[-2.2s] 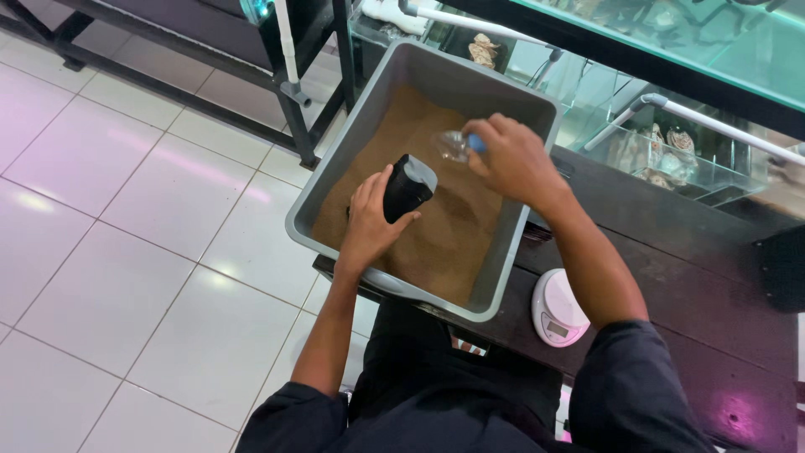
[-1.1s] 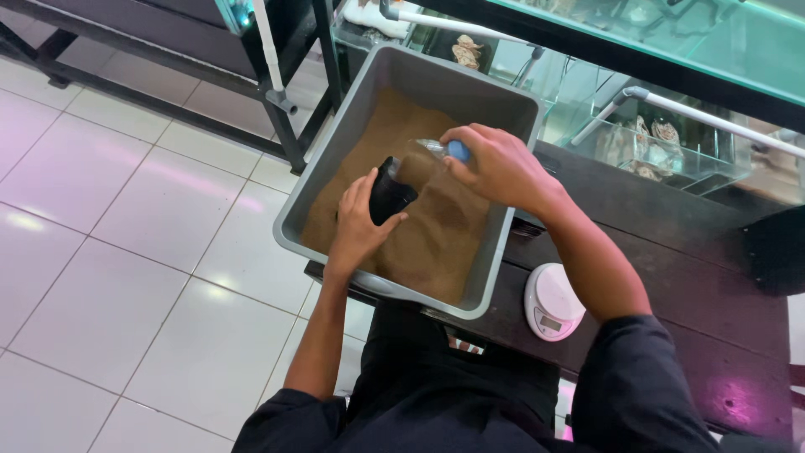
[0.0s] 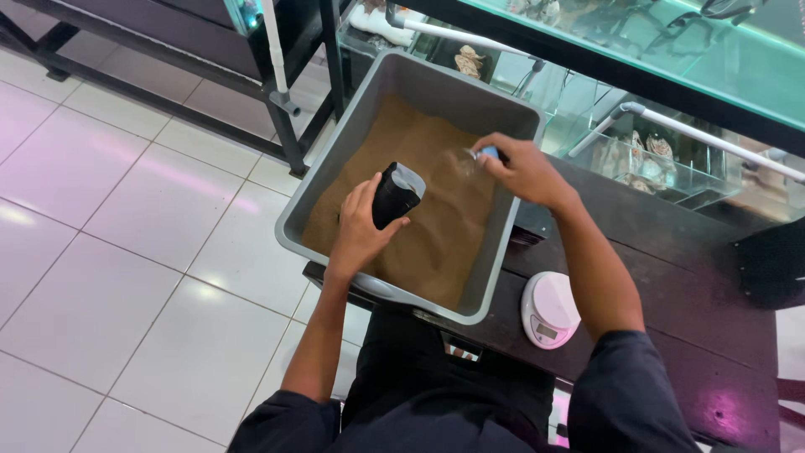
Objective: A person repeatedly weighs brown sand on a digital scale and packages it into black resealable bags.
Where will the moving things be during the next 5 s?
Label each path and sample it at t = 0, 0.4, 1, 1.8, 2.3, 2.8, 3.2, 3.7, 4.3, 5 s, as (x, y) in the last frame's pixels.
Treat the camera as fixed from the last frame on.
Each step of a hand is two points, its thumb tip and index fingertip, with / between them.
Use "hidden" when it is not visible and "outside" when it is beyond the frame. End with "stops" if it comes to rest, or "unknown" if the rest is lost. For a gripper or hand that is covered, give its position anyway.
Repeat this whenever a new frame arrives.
clear bottle scoop with blue cap: (470, 160) (430, 158) (431, 233) (432, 158) (423, 247) (469, 159) (439, 154) (422, 250) (457, 147) (438, 194)
right hand: (480, 159)/(473, 148) (448, 171)/(446, 143) (430, 240)/(432, 234) (452, 171)/(447, 145) (422, 262)/(439, 255) (484, 158)/(473, 148) (457, 165)/(452, 140) (417, 264)/(420, 250) (476, 146)/(467, 133) (443, 202)/(446, 186)

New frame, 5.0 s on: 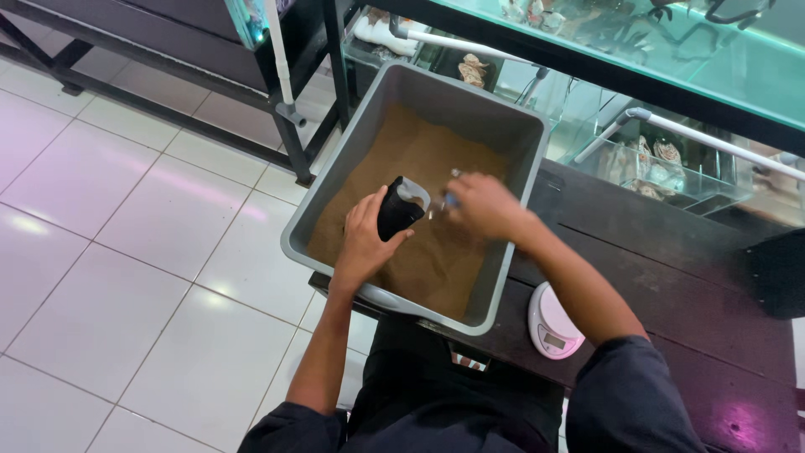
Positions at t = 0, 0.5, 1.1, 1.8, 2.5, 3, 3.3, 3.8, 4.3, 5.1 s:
clear bottle scoop with blue cap: (441, 205) (452, 209) (431, 173) (439, 238) (432, 175) (430, 261) (459, 211) (428, 180) (436, 235) (440, 224)
left hand: (414, 231)/(385, 185) (413, 233)/(384, 185) (413, 232)/(384, 186) (414, 232)/(385, 184) (412, 234)/(385, 186) (414, 232)/(386, 184) (413, 232)/(385, 184) (412, 231)/(384, 183) (413, 231)/(384, 183) (387, 195)/(390, 185)
right hand: (447, 213)/(449, 196) (455, 213)/(450, 210) (450, 182)/(444, 160) (436, 245)/(436, 239) (454, 185)/(448, 162) (430, 278)/(447, 272) (457, 209)/(456, 211) (447, 187)/(438, 169) (437, 234)/(447, 224) (441, 195)/(447, 202)

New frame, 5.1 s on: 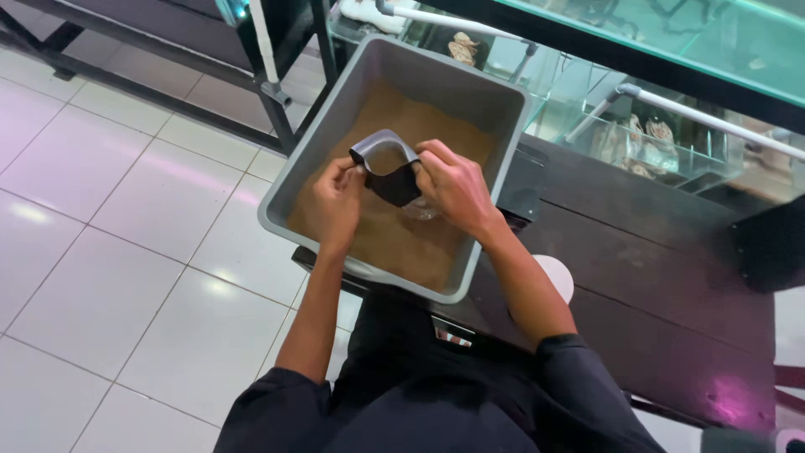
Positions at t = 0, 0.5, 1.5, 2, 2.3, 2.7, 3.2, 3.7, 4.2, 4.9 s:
black resealable pouch: (389, 170) (438, 179) (664, 301) (656, 340) (661, 342) (662, 342) (655, 335) (599, 268) (588, 268) (588, 268)
left hand: (365, 166)/(368, 156) (402, 174)/(406, 170) (644, 284)/(657, 280) (640, 324)/(645, 309) (636, 357)/(637, 321) (644, 357)/(640, 321) (635, 319)/(643, 314) (569, 263)/(576, 257) (546, 249)/(558, 242) (540, 259)/(546, 247)
right hand: (417, 165)/(424, 171) (429, 221)/(457, 169) (628, 313)/(668, 297) (616, 339)/(681, 337) (629, 350)/(660, 343) (641, 359)/(651, 348) (662, 349)/(657, 349) (611, 285)/(612, 287) (617, 290)/(615, 275) (588, 295)/(597, 288)

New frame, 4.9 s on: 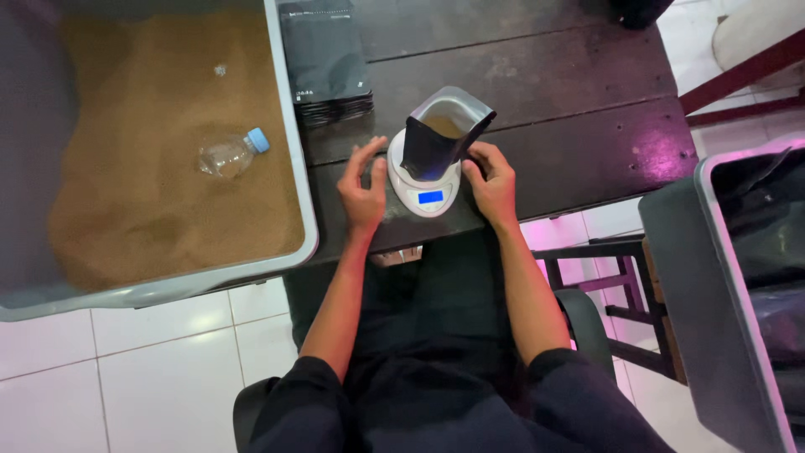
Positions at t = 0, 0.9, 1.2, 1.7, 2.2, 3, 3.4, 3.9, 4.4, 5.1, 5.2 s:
black resealable pouch: (440, 136) (375, 121) (310, 131) (280, 128) (284, 126) (415, 113) (436, 133) (433, 138) (433, 138) (389, 128) (375, 137)
left hand: (382, 157)/(381, 139) (353, 150)/(350, 143) (328, 168)/(289, 138) (314, 160)/(282, 135) (316, 159)/(280, 132) (377, 135)/(373, 118) (397, 151)/(398, 134) (361, 151)/(363, 139) (374, 157)/(373, 144) (370, 159)/(369, 161) (361, 165)/(356, 164)
right hand: (463, 159)/(467, 146) (408, 193)/(453, 135) (353, 188)/(389, 115) (310, 167)/(313, 85) (319, 165)/(320, 90) (410, 172)/(422, 130) (430, 176)/(443, 138) (465, 158)/(466, 128) (454, 159)/(458, 144) (422, 197)/(458, 146) (403, 201)/(454, 141)

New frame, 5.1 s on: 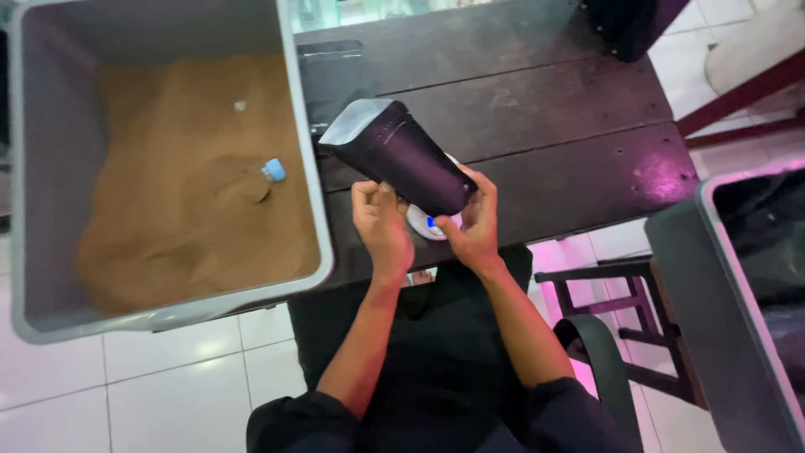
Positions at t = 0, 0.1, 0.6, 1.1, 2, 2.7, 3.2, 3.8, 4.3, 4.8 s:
black resealable pouch: (402, 156) (390, 164) (321, 166) (315, 167) (414, 143) (446, 162) stops
left hand: (385, 185)/(383, 188) (376, 191)/(371, 190) (344, 193)/(323, 177) (348, 197)/(327, 180) (387, 171)/(391, 152) (394, 184)/(392, 158) (399, 190)/(396, 163) (403, 189)/(399, 165) (405, 191)/(402, 168) (409, 191)/(409, 174)
right hand: (436, 220)/(468, 172) (417, 225)/(465, 167) (360, 205)/(384, 138) (350, 197)/(359, 128) (420, 191)/(436, 154) (477, 173)/(472, 144) (473, 180)/(473, 158) (459, 180)/(462, 166) (456, 182)/(461, 175) (458, 181)/(463, 182)

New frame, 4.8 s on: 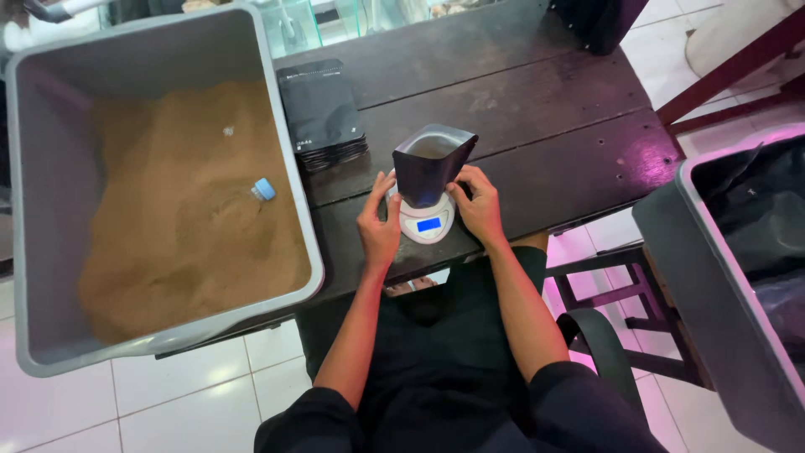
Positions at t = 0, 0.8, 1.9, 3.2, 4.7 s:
black resealable pouch: (430, 165) (522, 165) (533, 181) (534, 192) (523, 197)
left hand: (399, 194)/(397, 178) (488, 170)/(493, 168) (530, 189)/(522, 177) (545, 177)/(543, 169) (528, 214)/(515, 179)
right hand: (447, 181)/(452, 182) (526, 189)/(535, 188) (529, 183)/(534, 176) (545, 174)/(549, 170) (514, 213)/(532, 183)

